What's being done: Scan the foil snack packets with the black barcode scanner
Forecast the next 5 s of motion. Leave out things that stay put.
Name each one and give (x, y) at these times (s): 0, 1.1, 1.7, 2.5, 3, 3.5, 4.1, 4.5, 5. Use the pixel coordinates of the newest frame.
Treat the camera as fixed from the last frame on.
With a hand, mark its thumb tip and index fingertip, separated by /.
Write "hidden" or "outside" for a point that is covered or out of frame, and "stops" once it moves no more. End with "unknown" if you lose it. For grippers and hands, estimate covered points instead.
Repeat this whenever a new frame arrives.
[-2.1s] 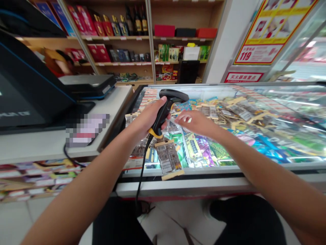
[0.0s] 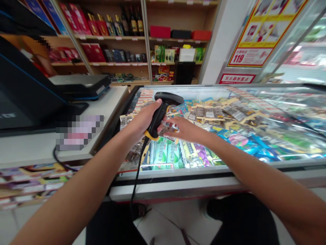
black barcode scanner: (161, 112) (157, 109) (148, 104) (156, 109) (153, 107) (151, 105) (145, 105) (146, 104) (156, 112)
gold-edged foil snack packet: (169, 127) (205, 96) hidden hidden hidden hidden hidden hidden hidden
gold-edged foil snack packet: hidden hidden hidden (177, 107) (181, 98) (221, 107) hidden hidden hidden
gold-edged foil snack packet: hidden hidden hidden hidden hidden hidden (162, 107) (163, 108) (175, 113)
left hand: (163, 97)/(167, 112) (158, 94)/(164, 107) (146, 91)/(155, 101) (151, 98)/(159, 109) (149, 96)/(157, 107) (147, 94)/(155, 105) (141, 92)/(148, 104) (143, 94)/(149, 105) (158, 101)/(159, 116)
right hand: (164, 134)/(164, 127) (200, 100)/(206, 92) (188, 102)/(186, 101) (179, 106)/(181, 97) (181, 104)/(184, 94) (218, 97)/(219, 96) (159, 112)/(163, 108) (163, 118)/(167, 112) (179, 108)/(179, 103)

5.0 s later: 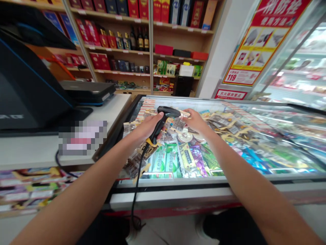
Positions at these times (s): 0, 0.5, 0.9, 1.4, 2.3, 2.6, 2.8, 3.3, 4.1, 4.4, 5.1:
black barcode scanner: (161, 122) (167, 126) (164, 123) (154, 115) (162, 117) (169, 123) (170, 123) (170, 123) (154, 111) (154, 110) (158, 119)
gold-edged foil snack packet: (177, 123) (189, 115) (191, 120) hidden hidden hidden hidden hidden hidden hidden hidden
gold-edged foil snack packet: hidden hidden hidden hidden (185, 108) (191, 108) (191, 106) (192, 107) hidden hidden hidden
gold-edged foil snack packet: hidden hidden hidden hidden hidden hidden hidden hidden hidden (164, 124) (174, 124)
left hand: (164, 112)/(164, 126) (171, 118)/(168, 135) (169, 115)/(165, 131) (154, 104)/(158, 117) (164, 107)/(163, 122) (172, 114)/(171, 130) (173, 114)/(171, 132) (174, 118)/(169, 131) (155, 97)/(159, 112) (155, 98)/(159, 115) (160, 109)/(162, 120)
right hand: (180, 118)/(181, 115) (188, 112)/(188, 108) (190, 112)/(190, 110) (174, 110)/(178, 107) (180, 114)/(182, 109) (189, 111)/(191, 109) (188, 112)/(190, 110) (188, 111)/(191, 110) (192, 118)/(197, 115) (163, 126)/(165, 116) (174, 131)/(174, 115)

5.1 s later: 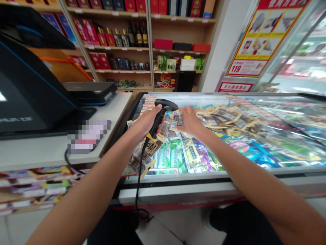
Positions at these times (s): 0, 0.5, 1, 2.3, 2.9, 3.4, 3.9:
black barcode scanner: (160, 115) (154, 110) (157, 114) (158, 114) (143, 107) (148, 108) (162, 117)
gold-edged foil snack packet: hidden hidden (169, 122) (171, 121) (162, 117) (166, 115) (182, 115)
left hand: (161, 105)/(165, 117) (153, 100)/(158, 110) (157, 105)/(160, 117) (159, 106)/(160, 117) (145, 96)/(147, 108) (148, 101)/(151, 111) (163, 108)/(163, 123)
right hand: (177, 127)/(176, 111) (178, 123)/(181, 111) (167, 130)/(172, 118) (175, 124)/(176, 116) (161, 113)/(166, 119) (166, 111)/(169, 111) (181, 108)/(183, 107)

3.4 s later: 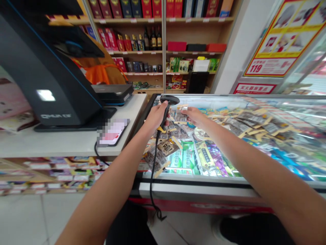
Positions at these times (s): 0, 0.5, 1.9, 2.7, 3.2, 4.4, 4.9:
black barcode scanner: (166, 109) (179, 117) (161, 109) (186, 118) (191, 122) (168, 105) (174, 108)
gold-edged foil snack packet: (180, 116) (197, 116) hidden hidden hidden hidden hidden
gold-edged foil snack packet: hidden hidden hidden hidden hidden (184, 124) (201, 107)
left hand: (166, 102)/(169, 112) (181, 109)/(180, 123) (160, 100)/(165, 110) (190, 108)/(188, 127) (195, 112)/(192, 130) (168, 91)/(172, 107) (176, 97)/(178, 112)
right hand: (181, 112)/(183, 112) (196, 109)/(198, 108) unknown

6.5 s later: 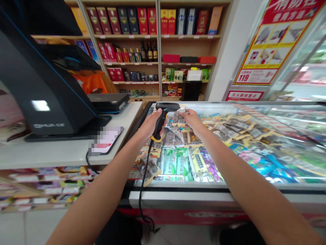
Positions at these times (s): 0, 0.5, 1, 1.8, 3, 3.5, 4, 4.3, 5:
black barcode scanner: (162, 118) (170, 124) (156, 113) (158, 115) (165, 120) (147, 108) (152, 113) (163, 120) (171, 125)
gold-edged foil snack packet: (179, 117) (190, 113) (201, 124) hidden hidden hidden hidden hidden hidden
gold-edged foil snack packet: hidden hidden hidden (176, 112) (188, 110) hidden hidden hidden hidden
gold-edged foil snack packet: hidden hidden hidden hidden hidden (154, 143) (160, 138) (182, 118) (197, 114)
left hand: (163, 107)/(165, 121) (173, 114)/(172, 130) (156, 100)/(159, 114) (156, 103)/(161, 118) (164, 108)/(170, 121) (141, 94)/(153, 108) (148, 101)/(157, 113) (164, 108)/(166, 124) (174, 115)/(171, 132)
right hand: (180, 114)/(179, 114) (189, 111)/(188, 111) (195, 114)/(197, 111) (179, 115)/(177, 121) (194, 112)/(193, 119) (186, 117)/(183, 119) (157, 143)/(160, 132) (180, 114)/(185, 112) (193, 108)/(196, 108)

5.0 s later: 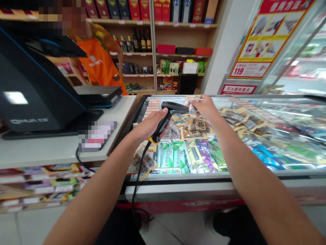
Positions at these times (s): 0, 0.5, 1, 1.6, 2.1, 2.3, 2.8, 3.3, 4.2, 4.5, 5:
black barcode scanner: (167, 118) (147, 106) (146, 107) (161, 115) (162, 115) (158, 113) (149, 106) (155, 110) (171, 120) (162, 113) (194, 110)
gold-edged foil snack packet: hidden hidden hidden (188, 110) (188, 111) (198, 106) hidden hidden hidden hidden hidden
gold-edged foil snack packet: (145, 164) (145, 164) (145, 164) (145, 164) (145, 164) (145, 164) (142, 163) (178, 118) (195, 108) (204, 117) hidden
left hand: (170, 107)/(168, 125) (145, 90)/(153, 107) (143, 95)/(151, 109) (162, 104)/(165, 118) (164, 104)/(166, 118) (159, 100)/(163, 115) (145, 90)/(156, 106) (155, 95)/(161, 110) (176, 111)/(172, 127) (161, 103)/(168, 113) (193, 115)/(184, 114)
right hand: (189, 101)/(192, 101) (171, 113)/(172, 107) unknown

